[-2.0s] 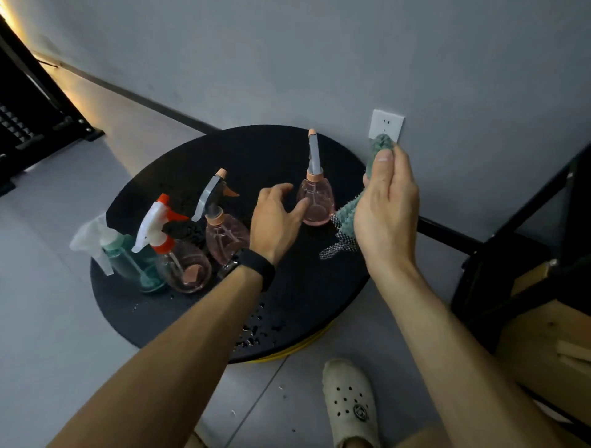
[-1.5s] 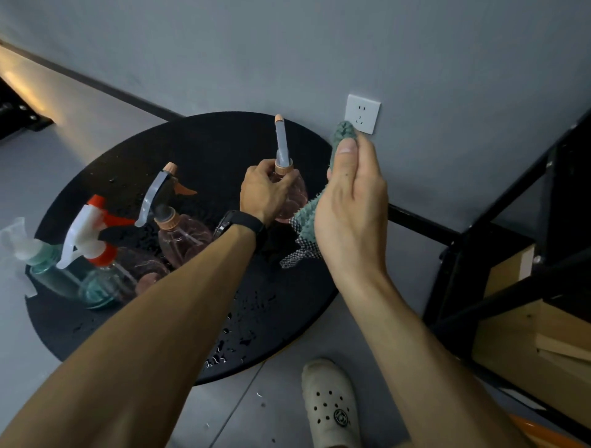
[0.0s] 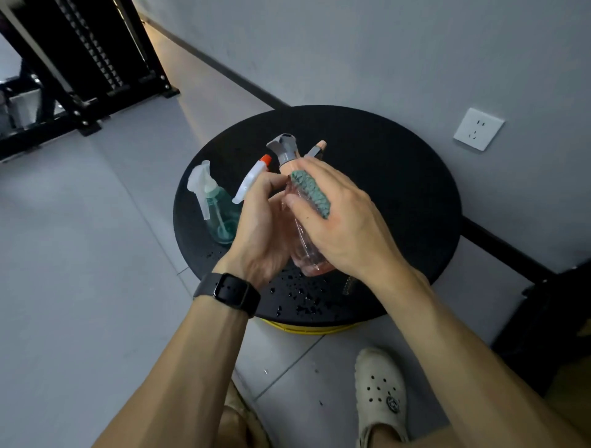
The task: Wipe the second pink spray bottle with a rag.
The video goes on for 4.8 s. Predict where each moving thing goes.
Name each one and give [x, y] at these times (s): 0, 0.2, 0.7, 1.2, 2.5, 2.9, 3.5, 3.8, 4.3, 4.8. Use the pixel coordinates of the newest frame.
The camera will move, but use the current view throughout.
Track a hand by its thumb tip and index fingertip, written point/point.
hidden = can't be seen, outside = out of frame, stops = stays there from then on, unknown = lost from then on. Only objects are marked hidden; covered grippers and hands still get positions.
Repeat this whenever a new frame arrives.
pink spray bottle with gray and peach trigger: [301, 226] [297, 216] [293, 211] [290, 209] [314, 217] [311, 206] [314, 205] [302, 191] [314, 200] [301, 190]
green rag with mesh edge: [311, 193] [311, 183] [310, 178] [303, 178] [323, 165] [329, 163] [327, 161] [326, 162] [334, 158] [325, 164]
left hand: [293, 180]/[328, 181] [297, 172]/[326, 175] [292, 168]/[320, 169] [293, 158]/[304, 171] [319, 180]/[327, 196] [325, 189]/[314, 184] [317, 180]/[329, 195] [309, 167]/[304, 173] [308, 175]/[332, 183] [308, 166]/[302, 187]
right hand: [291, 193]/[298, 155] [292, 181]/[296, 145] [297, 174]/[300, 137] [296, 180]/[302, 140] [319, 168]/[326, 134] [325, 165]/[331, 135] [326, 162]/[330, 129] [322, 165]/[325, 134] [331, 157]/[332, 130] [322, 167]/[327, 135]

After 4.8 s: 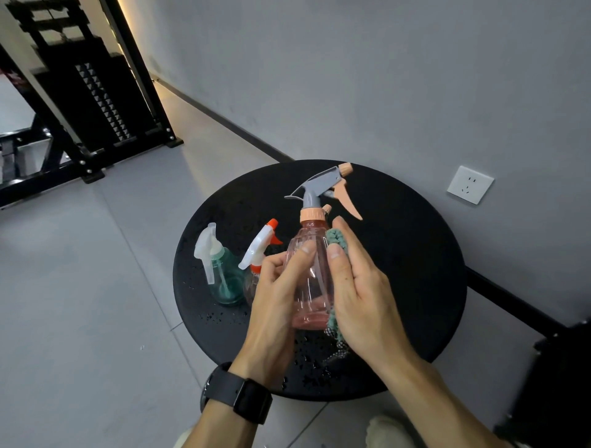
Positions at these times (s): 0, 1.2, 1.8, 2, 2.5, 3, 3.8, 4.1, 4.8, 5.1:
pink spray bottle with gray and peach trigger: [313, 266] [324, 278] [305, 264] [319, 255] [305, 252] [323, 262] [321, 260] [320, 257] [323, 259] [316, 260]
green rag with mesh edge: [336, 240] [330, 238] [316, 249] [334, 231] [321, 242] [337, 228] [334, 230] [336, 229] [343, 225] [333, 232]
left hand: [320, 245]/[312, 258] [332, 249]/[340, 261] [312, 238]/[338, 226] [318, 242]/[346, 242] [304, 235]/[330, 233] [325, 245]/[353, 242] [327, 242]/[343, 239] [328, 247]/[339, 237] [310, 243]/[351, 257] [316, 237]/[314, 230]
right hand: [335, 247]/[337, 210] [329, 244]/[332, 203] [312, 254]/[312, 212] [334, 237]/[333, 196] [317, 246]/[319, 203] [335, 233]/[337, 193] [332, 236]/[332, 195] [335, 236]/[338, 192] [340, 230]/[337, 193] [331, 239]/[331, 197]

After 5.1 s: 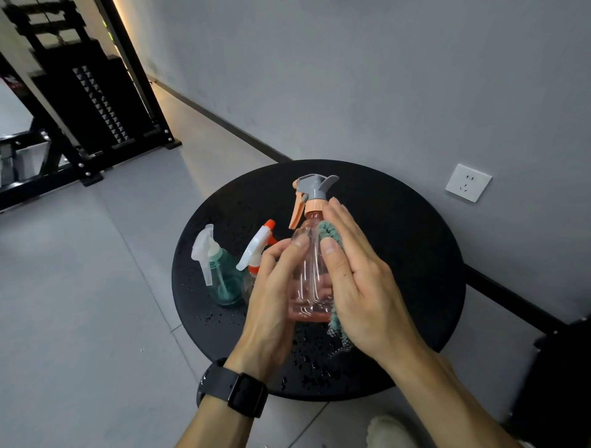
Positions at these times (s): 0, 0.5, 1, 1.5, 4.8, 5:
pink spray bottle with gray and peach trigger: [312, 260] [311, 267] [302, 255] [329, 271] [318, 250] [320, 254]
green rag with mesh edge: [329, 233] [329, 233] [328, 235] [349, 224] [363, 317] [368, 319]
left hand: [312, 238]/[311, 230] [307, 244]/[336, 251] [304, 236]/[305, 234] [339, 261]/[337, 249] [305, 236]/[336, 237] [320, 245]/[336, 239]
right hand: [327, 240]/[327, 198] [325, 237]/[328, 196] [326, 241]/[326, 205] [347, 230]/[349, 193] [351, 220]/[329, 204] [353, 222]/[320, 227]

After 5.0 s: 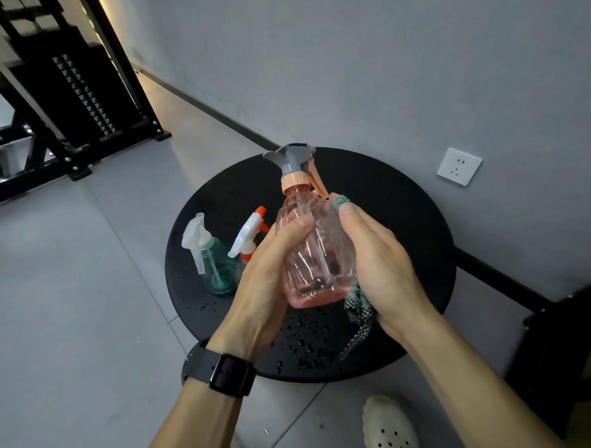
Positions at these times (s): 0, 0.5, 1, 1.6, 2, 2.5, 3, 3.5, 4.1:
pink spray bottle with gray and peach trigger: [309, 236] [316, 249] [325, 253] [331, 267] [337, 283] [342, 274] [337, 274] [323, 256] [323, 266]
green rag with mesh edge: [356, 297] [346, 278] [365, 238] [353, 206] [336, 215] [352, 203] [350, 204] [356, 197] [346, 202]
left hand: [308, 227]/[326, 222] [326, 239]/[331, 237] [327, 240]/[334, 235] [339, 251]/[343, 241] [350, 260]/[350, 240] [347, 261]/[353, 245] [343, 260]/[349, 242] [348, 258]/[321, 238] [338, 264]/[340, 242]
right hand: [341, 203]/[308, 209] [350, 203]/[319, 213] [396, 195]/[355, 214] [346, 205]/[352, 162] [332, 218]/[329, 174] [346, 206]/[351, 162] [347, 207]/[351, 163] [350, 200]/[358, 158] [338, 212]/[360, 159]

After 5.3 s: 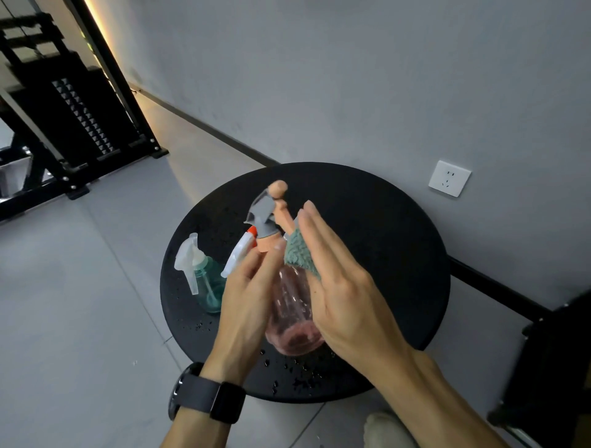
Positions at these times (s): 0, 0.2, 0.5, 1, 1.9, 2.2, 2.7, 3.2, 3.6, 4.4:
pink spray bottle with gray and peach trigger: [287, 285] [286, 293] [302, 320] [300, 323] [305, 326] [309, 314] [307, 306] [303, 311] [304, 304] [296, 291]
green rag with mesh edge: [299, 250] [326, 233] [306, 243] [295, 251] [303, 248] [325, 245] [314, 250] [300, 251] [330, 243] [320, 242]
left hand: [286, 243]/[301, 246] [276, 247]/[298, 255] [300, 266]/[325, 278] [308, 283]/[318, 286] [324, 271]/[331, 282] [325, 279]/[318, 260] [328, 283]/[332, 277] [322, 281]/[318, 288] [326, 275]/[321, 273] [298, 251]/[298, 240]
right hand: [307, 261]/[306, 206] [330, 240]/[338, 185] [313, 254]/[305, 198] [304, 263]/[295, 206] [311, 259]/[295, 207] [327, 251]/[314, 209] [322, 258]/[295, 217] [310, 260]/[281, 214] [332, 247]/[311, 212] [316, 243]/[310, 205]

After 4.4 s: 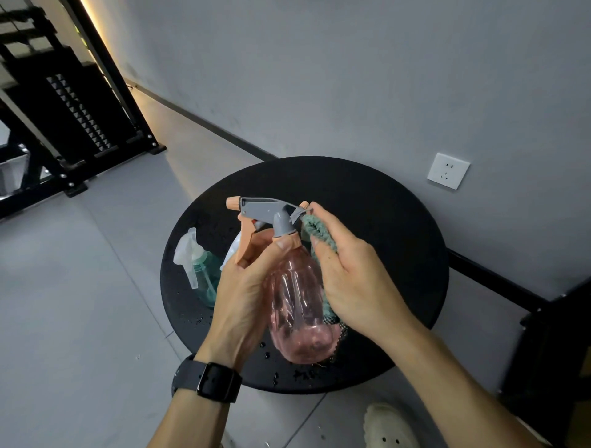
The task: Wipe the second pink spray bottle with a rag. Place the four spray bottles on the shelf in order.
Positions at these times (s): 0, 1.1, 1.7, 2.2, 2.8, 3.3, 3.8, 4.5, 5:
pink spray bottle with gray and peach trigger: [295, 283] [289, 282] [295, 282] [311, 276] [362, 269] [359, 259] [357, 252] [354, 263] [354, 263]
green rag with mesh edge: [318, 235] [305, 248] [312, 247] [352, 248] [408, 237] [410, 242] [407, 244] [361, 248] [291, 264]
left hand: [296, 243]/[296, 232] [294, 235]/[284, 225] [296, 241]/[291, 220] [317, 240]/[317, 228] [370, 241]/[361, 244] [362, 234]/[355, 240] [362, 233]/[352, 217] [342, 239]/[351, 248] [287, 256]/[297, 264]
right hand: [314, 236]/[308, 197] [303, 253]/[291, 217] [305, 250]/[293, 221] [348, 246]/[335, 222] [411, 236]/[400, 215] [413, 243]/[404, 222] [410, 246]/[402, 224] [361, 255]/[357, 220] [282, 268]/[289, 225]

